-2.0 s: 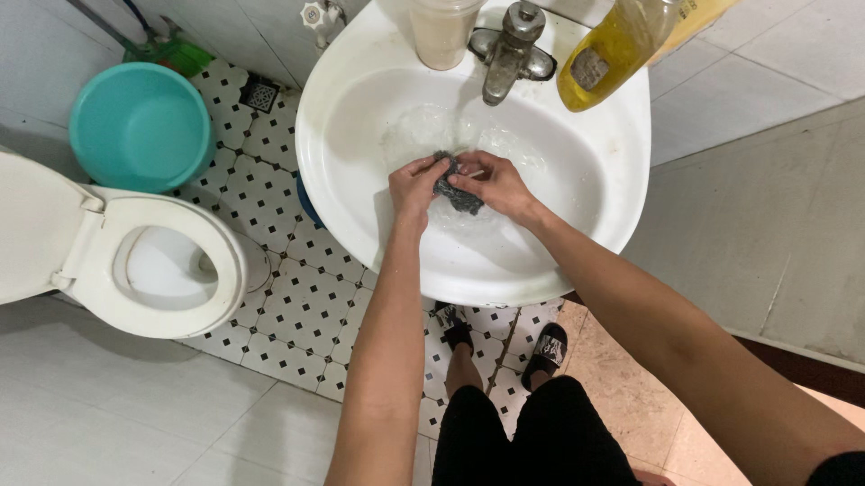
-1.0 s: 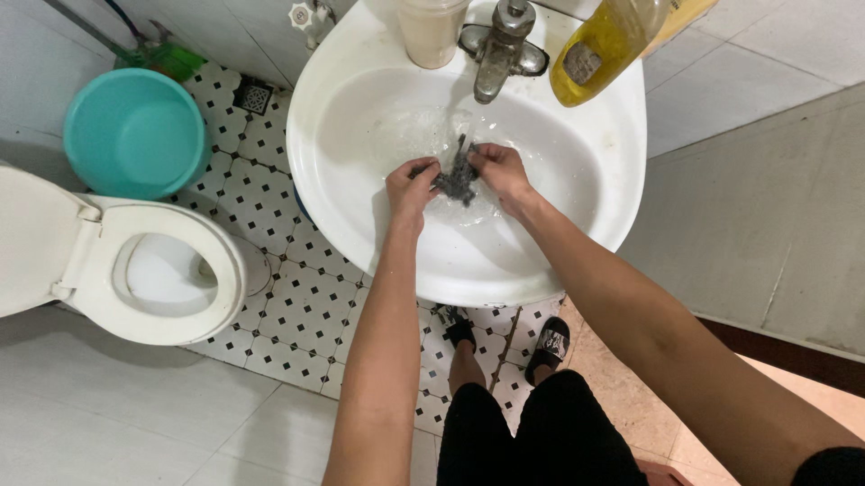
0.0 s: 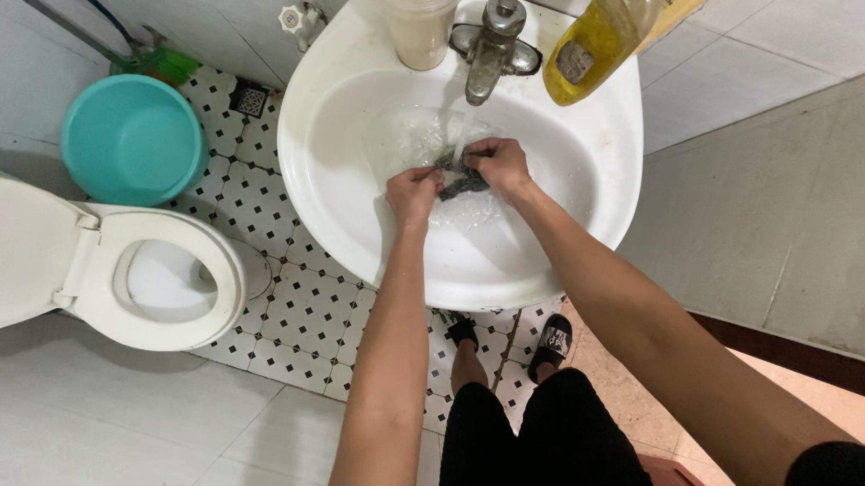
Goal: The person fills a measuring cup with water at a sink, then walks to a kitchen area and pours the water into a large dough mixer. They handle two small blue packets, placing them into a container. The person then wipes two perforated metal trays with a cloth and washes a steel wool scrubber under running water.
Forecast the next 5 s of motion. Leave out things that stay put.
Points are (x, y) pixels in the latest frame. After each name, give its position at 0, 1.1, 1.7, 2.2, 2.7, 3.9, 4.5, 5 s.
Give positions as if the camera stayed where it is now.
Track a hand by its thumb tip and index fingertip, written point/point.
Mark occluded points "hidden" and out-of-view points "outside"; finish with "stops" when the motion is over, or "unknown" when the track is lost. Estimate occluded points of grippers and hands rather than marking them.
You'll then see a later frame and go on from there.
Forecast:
steel wool scrubber: (461, 175) (462, 155) (451, 148) (467, 153) (437, 162) (451, 158) (386, 150) (383, 161)
left hand: (437, 176)/(435, 172) (412, 139)/(440, 136) (419, 143)/(418, 137) (415, 147)/(422, 156) (420, 157)/(408, 148) (428, 145)/(441, 137) (386, 139)/(376, 119) (358, 151)/(362, 126)
right hand: (466, 161)/(467, 154) (477, 136)/(470, 126) (467, 146)/(461, 137) (465, 164)/(478, 151) (444, 169)/(447, 158) (471, 163)/(466, 142) (512, 98)/(481, 37) (477, 189)/(473, 175)

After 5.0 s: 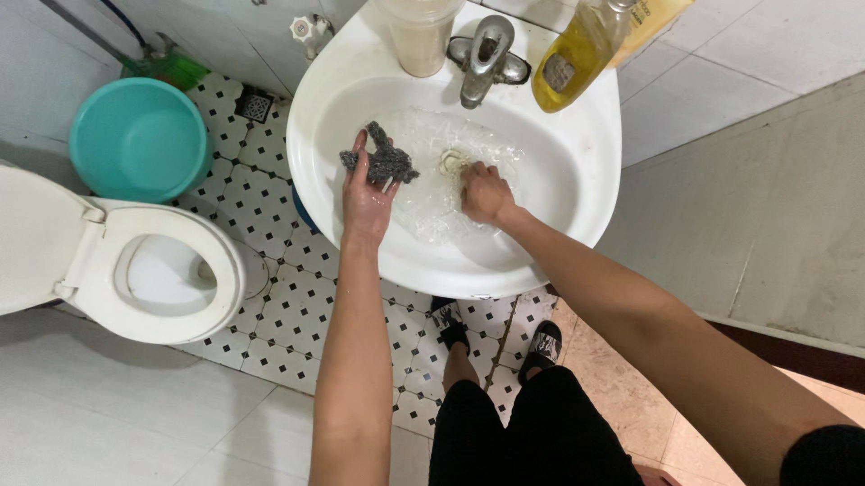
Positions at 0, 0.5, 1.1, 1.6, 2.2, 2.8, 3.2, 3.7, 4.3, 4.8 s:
steel wool scrubber: (384, 161) (383, 160) (386, 161) (389, 162) (403, 169) (403, 166) (402, 165) (405, 166) (405, 167) (385, 170)
left hand: (362, 150)/(366, 129) (359, 149)/(362, 127) (365, 149)/(369, 126) (369, 149)/(375, 130) (390, 150)/(393, 138) (409, 170)/(390, 136) (411, 172)/(389, 136) (414, 174)/(396, 138) (411, 174)/(396, 141) (389, 171)/(373, 148)
right hand: (470, 193)/(467, 181) (465, 189)/(464, 180) (494, 177)/(484, 174) (500, 154)/(489, 148) (507, 117)/(493, 104) (507, 115)/(497, 97) (517, 85)/(505, 65) (496, 88)/(480, 71) (512, 66)/(494, 47) (474, 102)/(448, 96)

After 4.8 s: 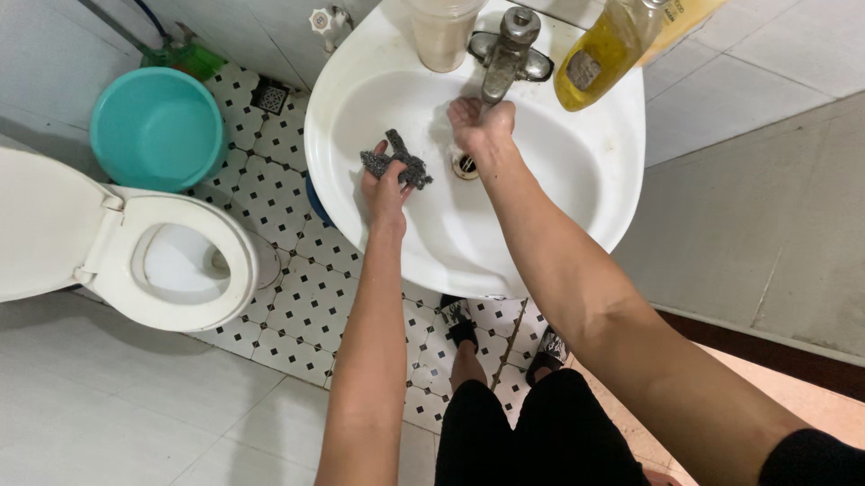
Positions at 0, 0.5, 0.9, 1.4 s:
steel wool scrubber: (400, 165) (384, 174) (388, 173) (391, 175)
left hand: (404, 167)/(388, 143) (371, 165)/(369, 142) (365, 163)/(375, 141) (372, 161)/(384, 141)
right hand: (491, 97)/(465, 91) (408, 85)/(391, 86) (465, 90)/(440, 97) (501, 251)/(522, 260)

